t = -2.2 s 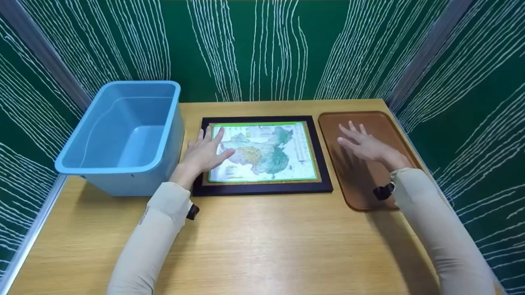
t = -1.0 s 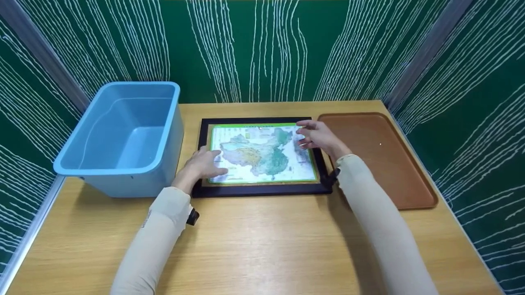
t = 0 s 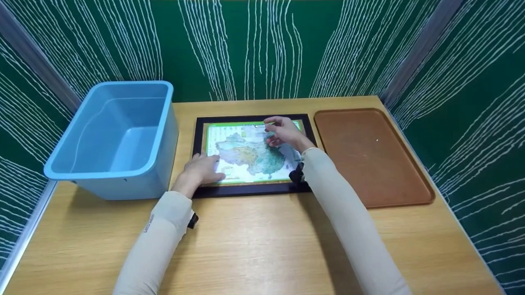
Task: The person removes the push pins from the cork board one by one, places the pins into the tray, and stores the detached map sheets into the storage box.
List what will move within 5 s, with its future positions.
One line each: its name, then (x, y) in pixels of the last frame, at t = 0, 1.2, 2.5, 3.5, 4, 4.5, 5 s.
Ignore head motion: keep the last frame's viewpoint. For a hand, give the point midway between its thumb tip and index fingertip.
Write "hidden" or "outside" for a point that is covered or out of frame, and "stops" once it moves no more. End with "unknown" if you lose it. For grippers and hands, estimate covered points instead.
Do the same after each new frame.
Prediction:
right hand: (277, 122) (266, 122) stops

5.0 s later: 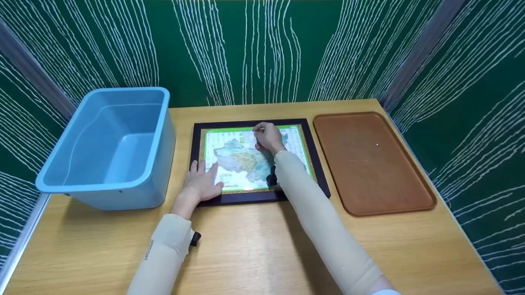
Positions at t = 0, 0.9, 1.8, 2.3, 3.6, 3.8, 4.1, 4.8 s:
small dark push pin: (256, 130) (256, 130) (256, 130) (260, 132) (259, 132) (264, 131) (278, 123) (317, 121)
right hand: (265, 131) (264, 131) (264, 132) (270, 129) (270, 130) (274, 130) (288, 122) (327, 121)

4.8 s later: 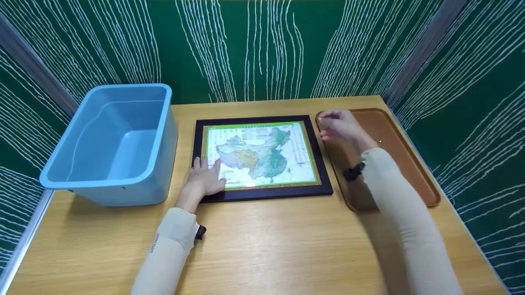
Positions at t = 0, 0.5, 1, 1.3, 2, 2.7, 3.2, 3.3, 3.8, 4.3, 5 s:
small dark push pin: (320, 118) (349, 137) (351, 156) (349, 157) stops
right hand: (329, 118) (359, 135) (360, 153) stops

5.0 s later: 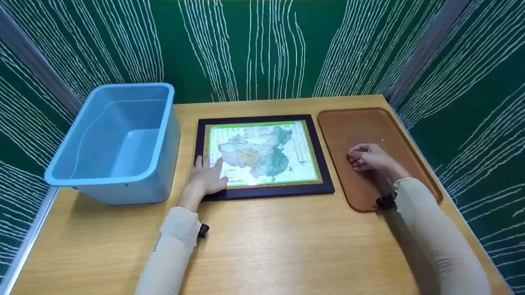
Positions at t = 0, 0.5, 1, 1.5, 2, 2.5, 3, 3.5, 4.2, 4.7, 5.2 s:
right hand: (358, 153) (350, 150) (332, 148) (323, 144) (320, 146) (323, 139) (321, 140) (317, 142) (317, 144) (317, 140) (319, 145)

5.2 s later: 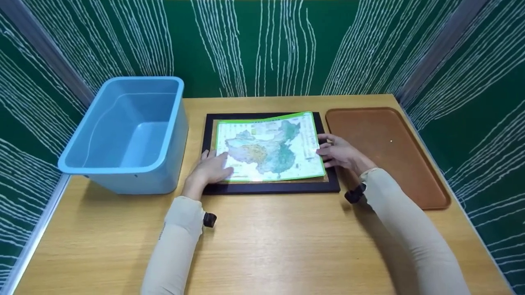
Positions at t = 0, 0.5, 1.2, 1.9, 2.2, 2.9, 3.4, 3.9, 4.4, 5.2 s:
green-bordered map sheet: (268, 150) (270, 149) (273, 139) (272, 145) (273, 145) (272, 142) (273, 143) (274, 143) (273, 134) (268, 119)
left hand: (241, 159) (240, 158) (232, 147) (229, 147) (231, 145) (229, 141) (231, 142) (230, 146) (225, 141) (223, 127)
right hand: (326, 143) (329, 142) (332, 137) (335, 137) (334, 137) (336, 140) (336, 145) (338, 144) (339, 136) (338, 124)

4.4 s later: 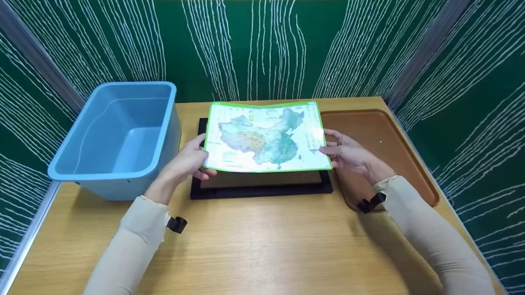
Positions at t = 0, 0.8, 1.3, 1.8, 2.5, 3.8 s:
green-bordered map sheet: (266, 137) (260, 122) (250, 112) (231, 104) (197, 99) (153, 111)
left hand: (219, 144) (216, 130) (205, 120) (181, 111) (149, 102) (93, 126)
right hand: (330, 137) (330, 125) (322, 116) (306, 109) (277, 104) (228, 110)

